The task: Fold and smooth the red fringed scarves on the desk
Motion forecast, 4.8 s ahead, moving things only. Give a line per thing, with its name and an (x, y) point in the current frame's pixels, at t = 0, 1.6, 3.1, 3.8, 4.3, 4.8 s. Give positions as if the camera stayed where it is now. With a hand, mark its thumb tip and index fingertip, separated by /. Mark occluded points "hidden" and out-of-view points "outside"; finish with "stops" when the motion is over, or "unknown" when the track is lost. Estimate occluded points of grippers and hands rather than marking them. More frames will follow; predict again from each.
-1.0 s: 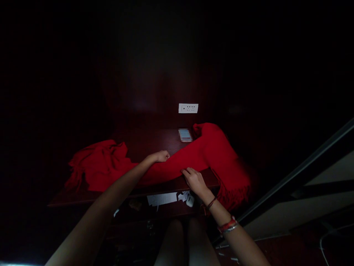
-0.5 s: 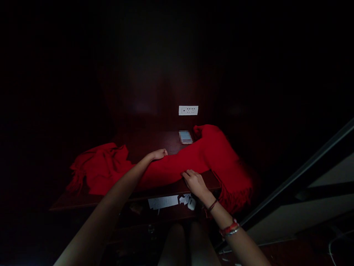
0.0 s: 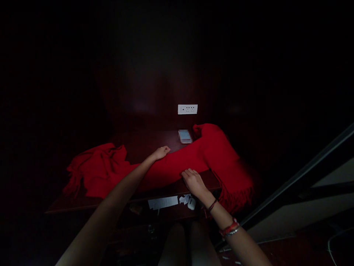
right hand: (184, 177)/(182, 177) (189, 171)/(183, 163) (193, 171)/(190, 164) (194, 168)/(191, 164) (183, 161)/(181, 160) (185, 160)/(181, 158)

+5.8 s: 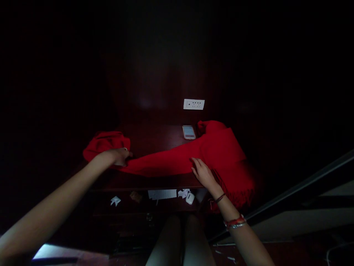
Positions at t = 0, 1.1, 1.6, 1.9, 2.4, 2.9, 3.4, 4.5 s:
right hand: (195, 167)/(192, 159) (192, 161)/(190, 154) (193, 160)/(190, 157) (196, 171)/(188, 165) (207, 165)/(203, 161) (209, 172)/(205, 169) (217, 169)/(212, 163) (210, 167)/(207, 164)

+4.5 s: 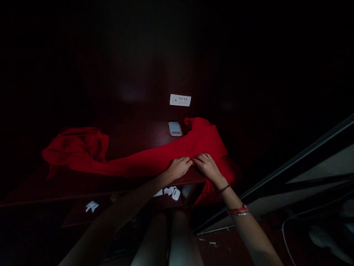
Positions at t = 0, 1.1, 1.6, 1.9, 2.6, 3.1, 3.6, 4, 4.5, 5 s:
left hand: (188, 166)/(191, 164) (156, 157)/(154, 149) (153, 147)/(156, 148) (157, 152)/(161, 153) (159, 148)/(160, 148) (161, 148)/(161, 146) (161, 148)/(162, 145) (158, 148)/(159, 146) (164, 146)/(164, 144) (165, 146)/(162, 146)
right hand: (196, 164)/(193, 160) (172, 170)/(171, 161) stops

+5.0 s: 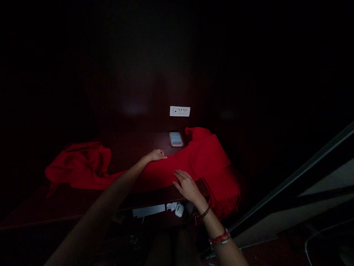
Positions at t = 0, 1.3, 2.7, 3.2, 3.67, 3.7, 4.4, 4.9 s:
red fringed scarf: (160, 173) (159, 172) (161, 172) (161, 171) (162, 171) (163, 172) (156, 172) (151, 170)
left hand: (166, 158)/(163, 158) (141, 163)/(139, 161) (161, 174)/(163, 164) (161, 174)/(161, 162) unknown

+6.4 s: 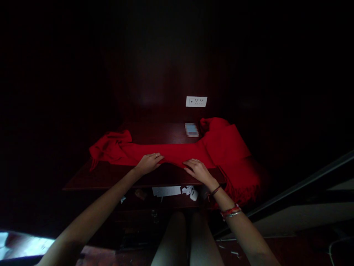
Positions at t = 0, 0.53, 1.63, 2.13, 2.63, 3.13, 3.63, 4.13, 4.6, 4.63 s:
left hand: (160, 163)/(164, 158) (151, 163)/(155, 162) (116, 163)/(121, 160) (120, 152)/(125, 150) (104, 171)/(113, 165) (146, 171)/(156, 168) (155, 169)/(159, 169) (155, 169)/(160, 169) (156, 171)/(159, 171) (156, 171)/(159, 171)
right hand: (185, 169)/(182, 164) (187, 165)/(184, 166) (188, 166)/(185, 167) (188, 166)/(184, 164) (188, 168)/(184, 166) (187, 169)/(183, 167) (180, 170)/(179, 170) (180, 170)/(178, 170) (178, 171)/(176, 171) (178, 171)/(176, 171)

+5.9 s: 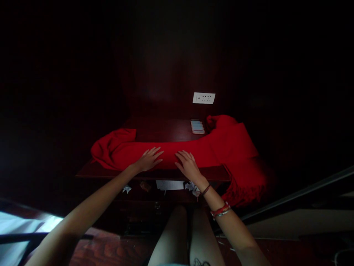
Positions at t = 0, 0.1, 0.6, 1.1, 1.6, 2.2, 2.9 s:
right hand: (176, 164)/(175, 156) (177, 164)/(176, 155) (174, 158)/(177, 148) (169, 153)/(170, 146) (175, 160)/(177, 150) (167, 169)/(165, 167) (166, 167)/(165, 167)

